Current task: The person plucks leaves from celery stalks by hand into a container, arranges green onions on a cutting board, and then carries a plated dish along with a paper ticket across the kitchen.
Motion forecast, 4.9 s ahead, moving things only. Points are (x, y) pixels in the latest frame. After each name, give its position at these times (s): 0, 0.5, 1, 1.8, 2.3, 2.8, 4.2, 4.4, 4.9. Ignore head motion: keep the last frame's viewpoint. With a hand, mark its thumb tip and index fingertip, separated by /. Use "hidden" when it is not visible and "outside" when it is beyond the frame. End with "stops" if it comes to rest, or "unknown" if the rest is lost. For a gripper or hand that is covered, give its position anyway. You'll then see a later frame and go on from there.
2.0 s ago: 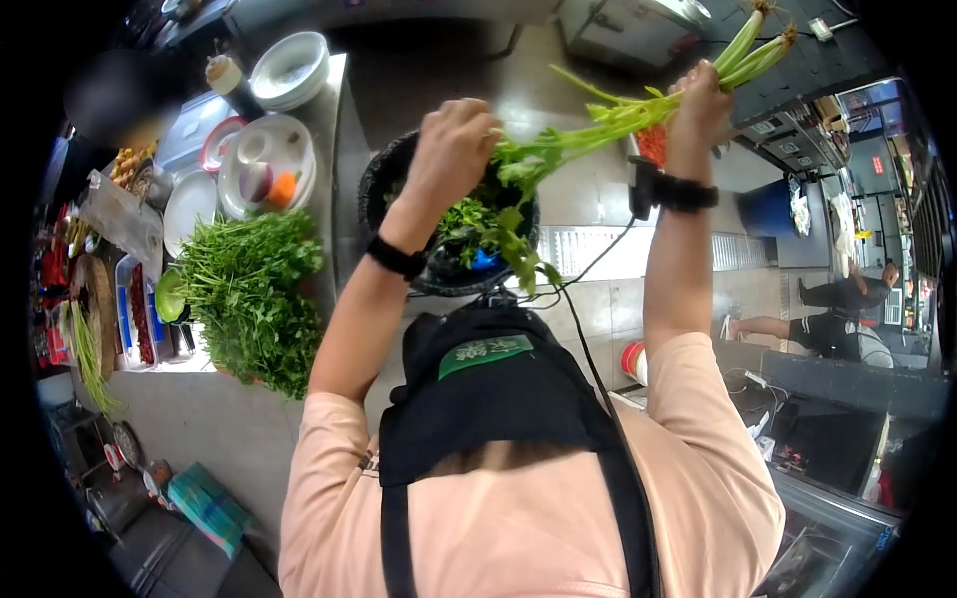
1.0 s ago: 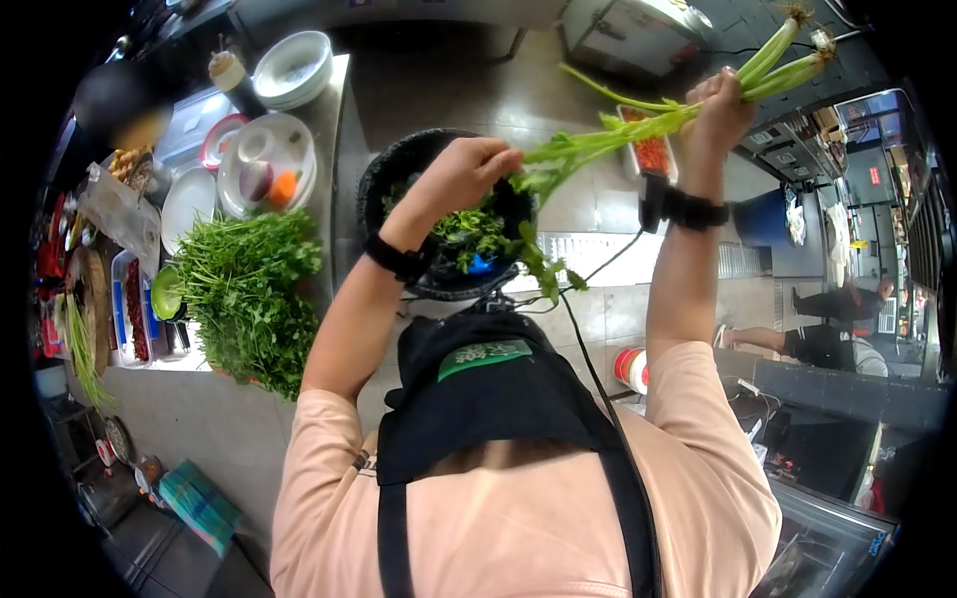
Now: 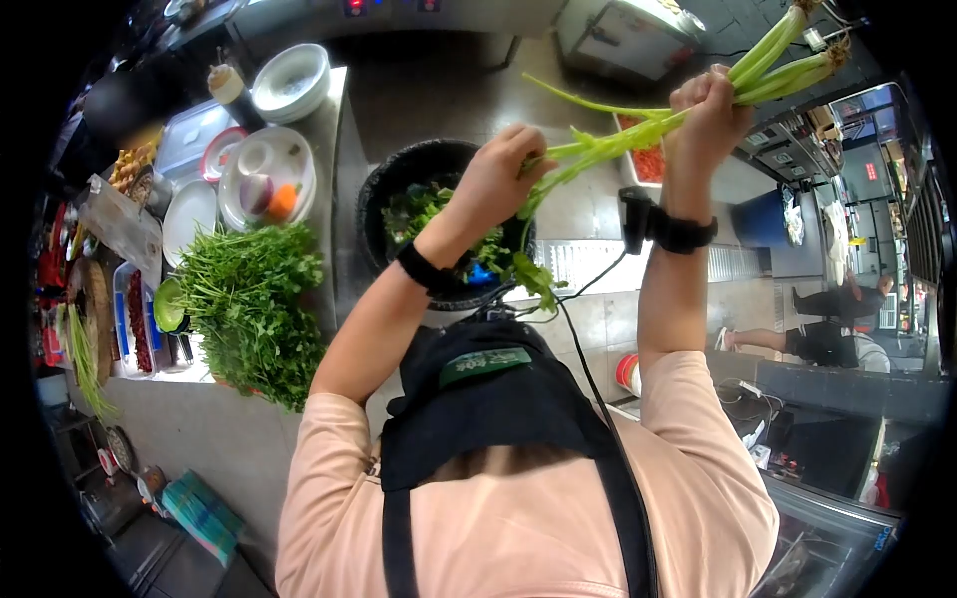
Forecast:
celery bunch with roots: (676, 120) (673, 119) (690, 141) (693, 137) (656, 138) (583, 201) (717, 154) (715, 148) (697, 151)
left hand: (553, 164)/(537, 156) (537, 162)/(535, 155) (462, 145)/(463, 133) (465, 163)/(470, 168) (539, 192)/(543, 186) (560, 201)/(553, 197) (529, 197)/(526, 194) (523, 180)/(519, 187) (552, 217)/(554, 225)
right hand: (714, 70)/(715, 77) (707, 66)/(705, 75) (754, 93)/(749, 98) (757, 87)/(755, 93) (727, 85)/(722, 102) (739, 116)/(732, 140) (769, 117)/(763, 139) (762, 113)/(760, 127) (748, 120)/(744, 135)

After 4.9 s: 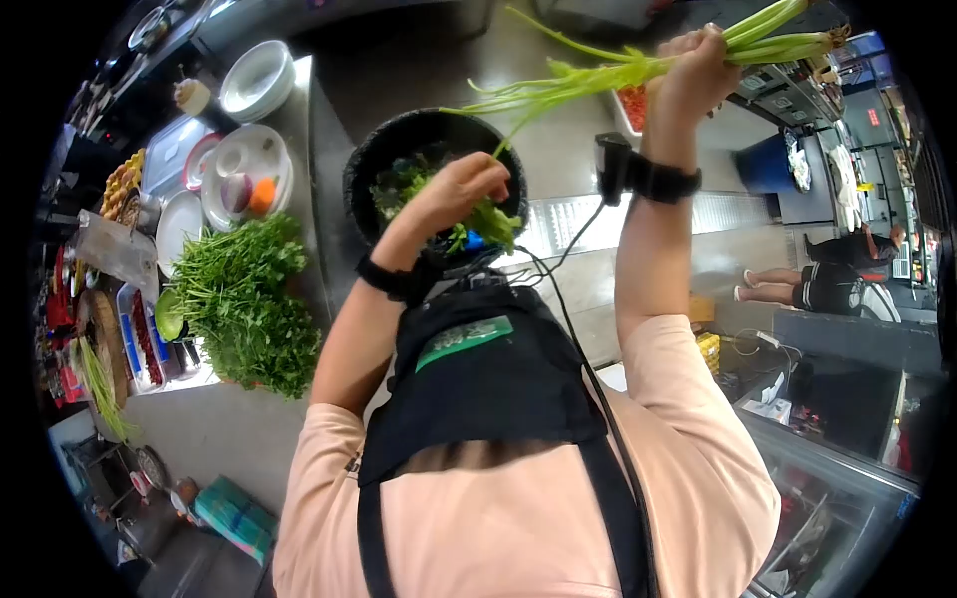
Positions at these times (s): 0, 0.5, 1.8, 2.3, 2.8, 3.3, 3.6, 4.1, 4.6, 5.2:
celery bunch with roots: (650, 69) (692, 92) (840, 230) (853, 263) (863, 289) (864, 296) (855, 320) (856, 333) (804, 390) (720, 488)
left hand: (499, 170)/(506, 178) (483, 174)/(484, 187) (841, 241)/(842, 242) (768, 165)/(764, 164) (679, 175)/(672, 171) (855, 263)/(857, 265) (858, 306)/(858, 306) (858, 316)/(859, 318) (804, 395)/(802, 395) (653, 492)/(640, 491)
right hand: (707, 27)/(705, 43) (749, 67)/(750, 78) (854, 235)/(851, 236) (865, 259)/(861, 260) (871, 285)/(868, 286) (873, 294)/(869, 296) (864, 316)/(861, 319) (863, 344)/(862, 339) (824, 413)/(821, 406) (741, 518)/(735, 516)

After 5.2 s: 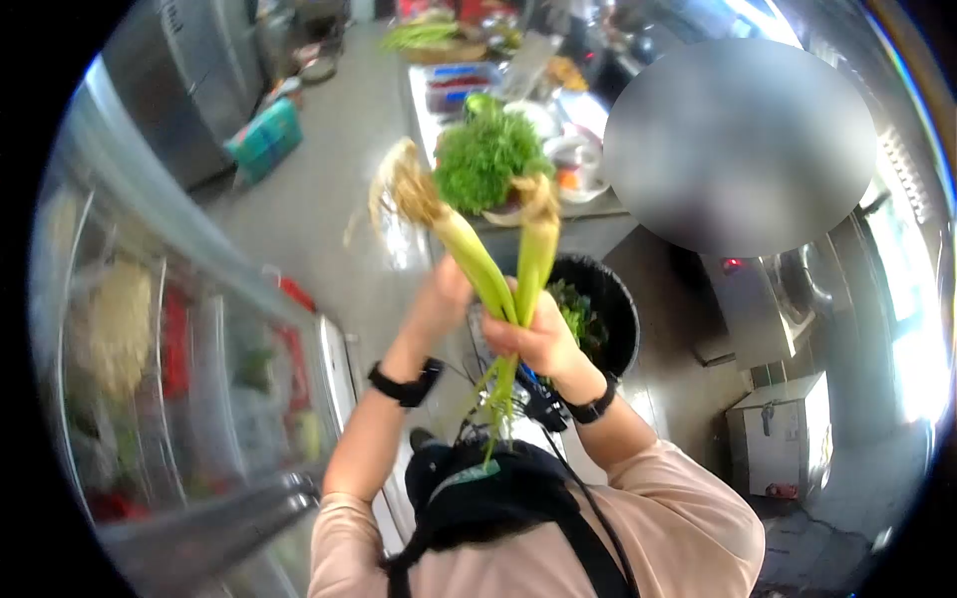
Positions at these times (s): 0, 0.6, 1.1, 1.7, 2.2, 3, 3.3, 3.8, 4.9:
celery bunch with roots: (513, 314) (399, 144) (384, 62) (362, 22) (426, 15) (436, 18) stops
left hand: (477, 283)/(480, 272) (390, 72)/(415, 73) (355, 14)/(366, 16) outside outside outside outside outside outside
right hand: (485, 323)/(484, 319) (383, 54)/(381, 57) (361, 3)/(365, 3) outside outside outside outside/(454, 2) outside (441, 0)/(441, 2)

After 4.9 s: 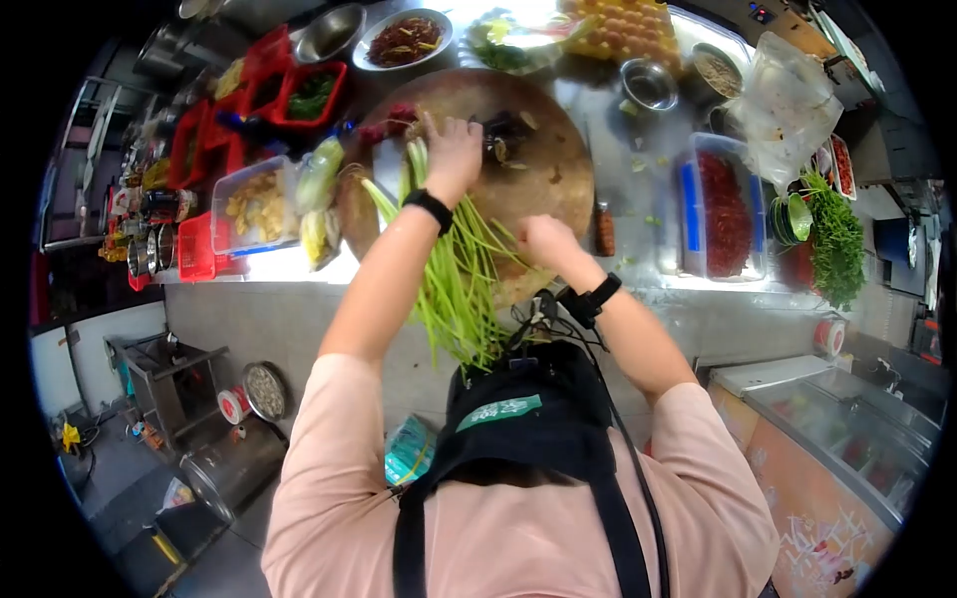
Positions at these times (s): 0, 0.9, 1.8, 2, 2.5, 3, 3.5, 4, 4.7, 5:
white plate of red stir-fry: (402, 40) (402, 40) (409, 46) (405, 45) (375, 71) (337, 356) (265, 338) (248, 329) (316, 348) (366, 385)
left hand: (471, 145)/(470, 130) (475, 134)/(473, 110) (357, 66)/(361, 60) (352, 70)/(356, 59) (240, 184)/(252, 168) (214, 457)/(219, 444) (143, 318)/(145, 317) (143, 269)/(143, 267) (124, 333)/(125, 329) (226, 525)/(226, 527)
right hand: (525, 241)/(529, 239) (504, 193)/(502, 182) (467, 198)/(457, 185) (501, 243)/(491, 226) (377, 424)/(385, 391) (267, 500)/(269, 476) (193, 423)/(196, 399) (182, 380)/(189, 361) (243, 444)/(246, 428) (307, 513)/(313, 500)

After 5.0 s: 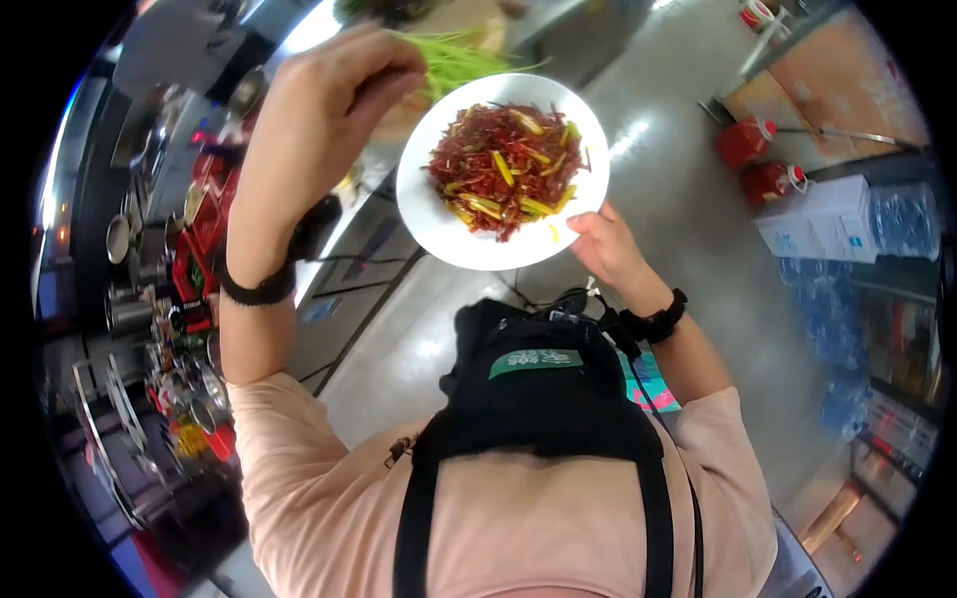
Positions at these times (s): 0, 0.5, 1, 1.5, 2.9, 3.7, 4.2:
white plate of red stir-fry: (504, 172) (524, 114) (644, 175) (814, 19) hidden hidden hidden
left hand: (403, 81)/(404, 67) (497, 34)/(491, 28) (662, 168)/(660, 163) (833, 5)/(836, 5) unknown
right hand: (571, 223)/(556, 183) (558, 157)/(561, 131) (657, 202)/(660, 189) (826, 38)/(824, 32) unknown

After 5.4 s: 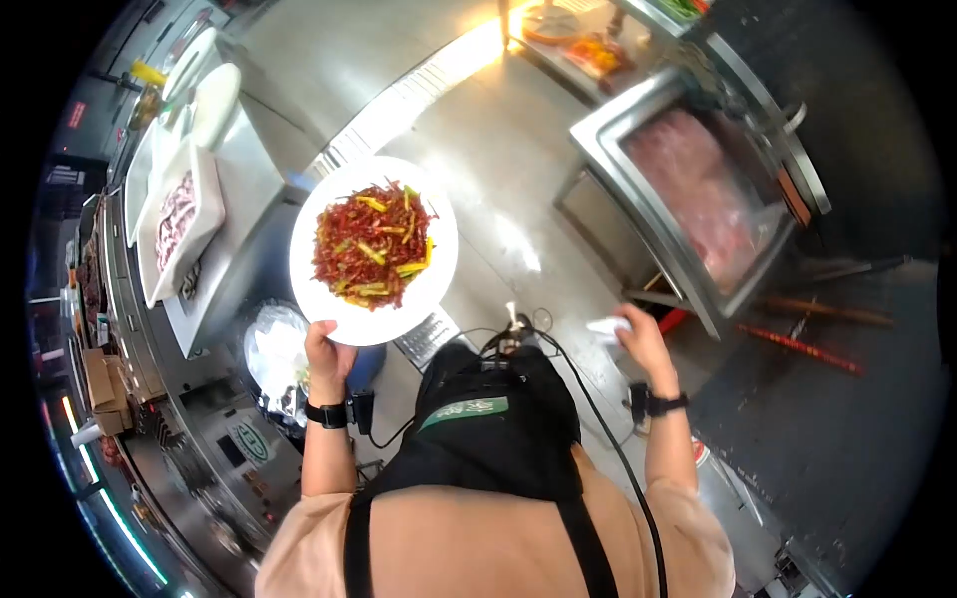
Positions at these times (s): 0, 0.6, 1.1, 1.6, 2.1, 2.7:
white plate of red stir-fry: (374, 250) (330, 26) outside outside outside outside
white paper ticket: (607, 326) (524, 59) outside outside outside outside
left hand: (331, 326)/(337, 283) (290, 57)/(301, 49) outside outside outside outside
right hand: (621, 332)/(617, 316) (547, 66)/(539, 58) outside outside outside outside

